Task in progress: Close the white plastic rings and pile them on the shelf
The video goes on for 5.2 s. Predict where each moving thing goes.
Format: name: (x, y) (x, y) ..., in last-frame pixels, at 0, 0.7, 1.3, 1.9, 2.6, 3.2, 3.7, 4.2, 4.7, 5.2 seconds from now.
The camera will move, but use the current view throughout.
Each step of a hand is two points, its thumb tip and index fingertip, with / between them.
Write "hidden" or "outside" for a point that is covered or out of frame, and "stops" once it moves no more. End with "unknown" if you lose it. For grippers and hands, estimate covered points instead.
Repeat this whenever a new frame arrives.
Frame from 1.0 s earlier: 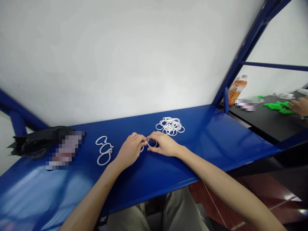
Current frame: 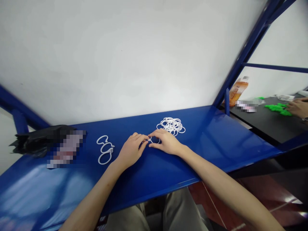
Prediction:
white plastic ring: (141, 145) (140, 142) (141, 142) (142, 144) hidden hidden (143, 143) (143, 143) (150, 142) hidden
white plastic ring: (102, 140) (102, 140) (102, 140) (102, 140) (102, 140) (102, 140) (102, 140) (102, 140) (102, 140) (118, 138)
left hand: (147, 141)/(149, 141) (145, 140)/(146, 140) (146, 144)/(143, 135) (143, 143)/(148, 141) (142, 142)/(146, 143) (143, 142)/(146, 143) (145, 144)/(147, 142) (143, 138)/(144, 140) (146, 138)/(147, 137) (112, 138)/(113, 136)
right hand: (150, 146)/(148, 137) (153, 139)/(151, 131) (166, 125)/(164, 120) (151, 145)/(149, 144) (151, 145)/(149, 145) (151, 145)/(149, 144) (151, 144)/(149, 143) (147, 147)/(145, 139) (153, 138)/(153, 138) (168, 120)/(168, 121)

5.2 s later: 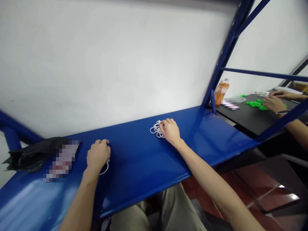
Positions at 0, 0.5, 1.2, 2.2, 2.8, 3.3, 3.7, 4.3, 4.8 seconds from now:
white plastic ring: (114, 145) (130, 142) (143, 143) (145, 149) (145, 147) hidden hidden hidden hidden
white plastic ring: (103, 157) (103, 157) (103, 157) (103, 157) (103, 157) (103, 157) (103, 157) (121, 152) (135, 148)
left hand: (108, 146)/(108, 143) (133, 144)/(133, 139) (140, 142)/(139, 142) (138, 146)/(140, 150) (140, 146)/(141, 144) (139, 145)/(141, 142) (139, 146)/(141, 144) (118, 143)/(112, 142) (137, 146)/(140, 141)
right hand: (160, 124)/(161, 124) (145, 143)/(142, 138) (145, 141)/(142, 136) (144, 146)/(143, 147) (146, 144)/(146, 144) (157, 131)/(154, 129) (150, 139)/(150, 138) (144, 150)/(145, 150) (144, 150)/(146, 149)

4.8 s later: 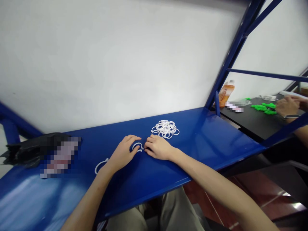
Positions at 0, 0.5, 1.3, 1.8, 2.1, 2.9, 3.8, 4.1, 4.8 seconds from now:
white plastic ring: (137, 147) (138, 148) (144, 150) (145, 151) (142, 145) hidden hidden hidden hidden
white plastic ring: (101, 168) (101, 168) (101, 168) (101, 168) (101, 168) (101, 168) (118, 156) (147, 144) (149, 145)
left hand: (138, 145)/(141, 140) (141, 147)/(143, 145) (141, 145)/(140, 148) (141, 147)/(141, 151) (139, 141)/(138, 145) (135, 141)/(136, 143) (124, 156)/(127, 149) (145, 141)/(143, 140) (145, 143)/(143, 142)
right hand: (145, 150)/(147, 149) (145, 148)/(145, 146) (144, 146)/(143, 147) (146, 147)/(145, 149) (143, 147)/(142, 141) (156, 139)/(157, 138) (151, 138)/(153, 137) (147, 142)/(146, 135) (148, 140)/(148, 142)

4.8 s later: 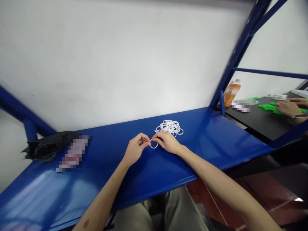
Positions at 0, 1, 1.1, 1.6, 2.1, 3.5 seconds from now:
white plastic ring: (154, 143) (160, 136) (160, 137) (160, 137) (155, 140) (156, 140)
right hand: (153, 139)/(153, 140) (160, 131)/(160, 130) (162, 129)/(162, 129) (171, 121)/(173, 118) (159, 132)/(163, 123) (156, 136)/(159, 124)

